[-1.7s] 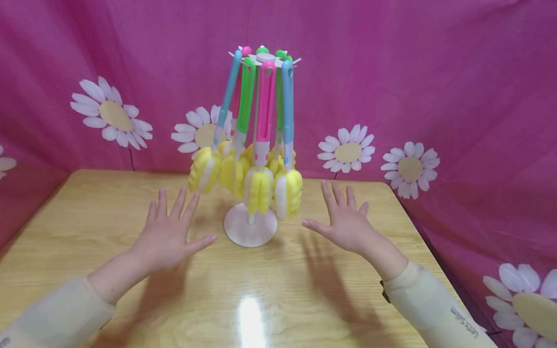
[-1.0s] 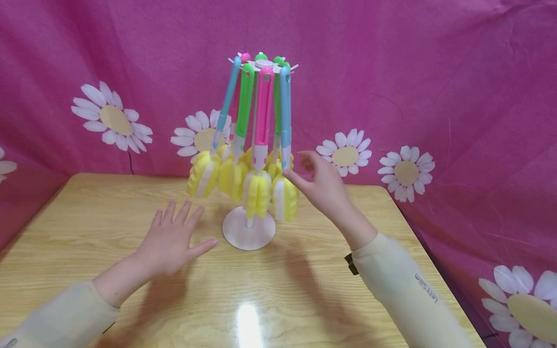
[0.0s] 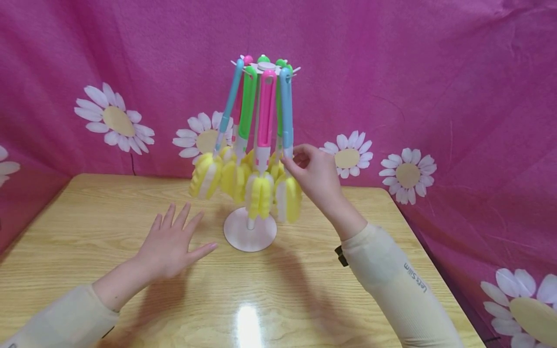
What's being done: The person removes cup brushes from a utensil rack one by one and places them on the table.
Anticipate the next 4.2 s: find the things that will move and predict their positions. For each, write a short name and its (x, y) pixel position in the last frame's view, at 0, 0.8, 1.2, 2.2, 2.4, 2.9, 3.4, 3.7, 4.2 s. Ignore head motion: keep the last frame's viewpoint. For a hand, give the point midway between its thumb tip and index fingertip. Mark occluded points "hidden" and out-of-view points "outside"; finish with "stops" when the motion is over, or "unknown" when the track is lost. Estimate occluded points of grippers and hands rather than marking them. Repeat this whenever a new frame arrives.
blue-handled sponge cup brush: (288, 148) (304, 142) (326, 145) (326, 221) (320, 230) (304, 246) stops
right hand: (289, 159) (302, 156) (323, 160) (323, 212) (318, 220) (307, 236) (307, 216) (299, 169) (265, 158)

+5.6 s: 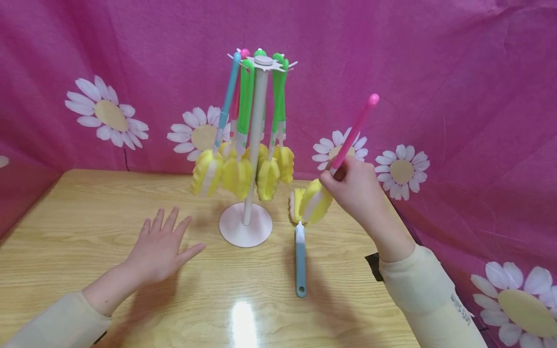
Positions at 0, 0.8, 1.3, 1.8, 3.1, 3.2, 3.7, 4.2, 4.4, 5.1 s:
pink-handled sponge cup brush: (339, 159) (333, 199) (324, 231) (322, 240) stops
green-handled brush with dark-ridged sponge: (275, 132) (275, 132) (275, 132) (275, 132) (275, 132) (274, 132) (279, 130) (297, 124) (311, 122) (323, 175)
right hand: (329, 176) (330, 195) (322, 222) (320, 231) (277, 145) (274, 141) (275, 141) (290, 135) (303, 134) (316, 176)

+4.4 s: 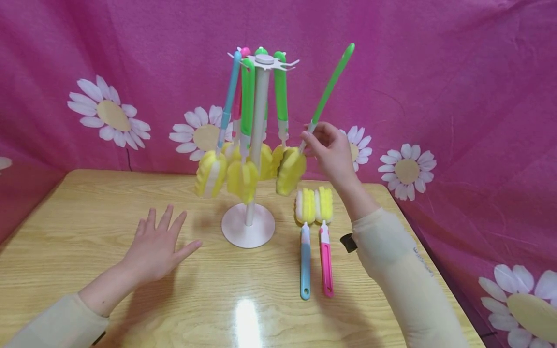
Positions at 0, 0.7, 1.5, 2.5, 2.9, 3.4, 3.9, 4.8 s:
green-handled brush with dark-ridged sponge: (313, 122) (326, 176) (282, 239) (280, 246) (282, 241) stops
green-handled sponge cup brush: (283, 120) (283, 120) (283, 120) (283, 120) (283, 120) (283, 120) (282, 121) (294, 105)
right hand: (306, 134) (319, 176) (285, 227) (283, 236) (282, 225) (294, 147) (284, 122) (296, 109)

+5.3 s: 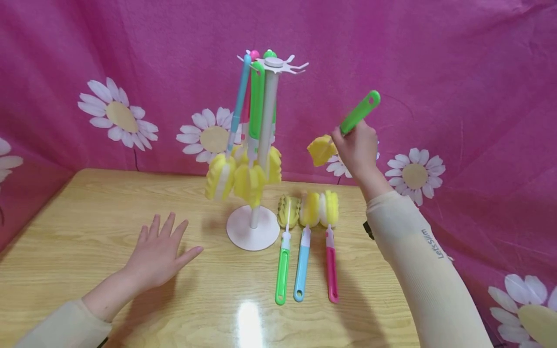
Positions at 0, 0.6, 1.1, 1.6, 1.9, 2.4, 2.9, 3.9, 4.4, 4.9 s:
green-handled sponge cup brush: (343, 130) (360, 196) (356, 235) (348, 247) stops
green-handled sponge cup brush: (272, 121) (272, 121) (272, 121) (272, 121) (272, 121) (272, 121) (272, 121) (276, 117) (276, 117) (283, 117)
right hand: (341, 133) (357, 195) (354, 229) (347, 245) (347, 239) (329, 216) (296, 158) (274, 129) (275, 128) (283, 126)

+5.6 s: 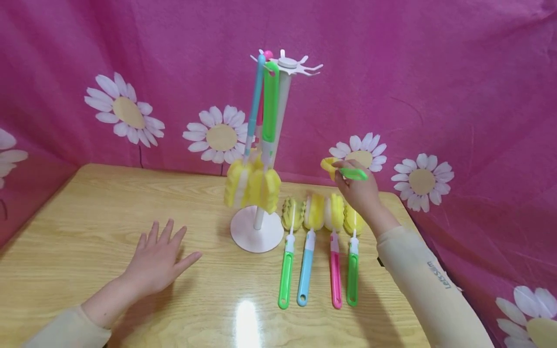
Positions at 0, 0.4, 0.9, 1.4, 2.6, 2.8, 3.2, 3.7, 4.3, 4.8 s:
green-handled sponge cup brush: (341, 171) (360, 219) (376, 247) (374, 253) stops
blue-handled sponge cup brush: (251, 134) (251, 134) (251, 134) (251, 134) (251, 133) (251, 134) (248, 132) (234, 128) (204, 138) (195, 176)
left hand: (201, 238) (206, 238) (204, 238) (209, 234) (258, 144) (260, 142) (257, 141) (243, 138) (217, 146) (205, 180)
right hand: (336, 169) (357, 214) (372, 241) (368, 242) (359, 231) (356, 232) (355, 234) (358, 235) (362, 233) (365, 234)

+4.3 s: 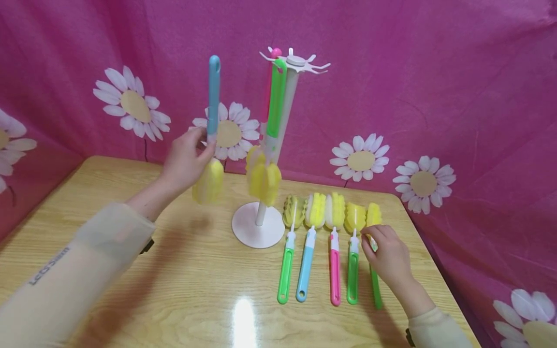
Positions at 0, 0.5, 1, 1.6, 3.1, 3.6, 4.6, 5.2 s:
blue-handled sponge cup brush: (211, 133) (200, 171) (206, 212) (206, 239) stops
green-handled sponge cup brush: (272, 136) (272, 136) (272, 136) (272, 136) (269, 136) (263, 133) (184, 156) (173, 195)
left hand: (222, 142) (210, 175) (218, 210) (216, 232) (274, 144) (268, 143) (197, 161) (186, 199)

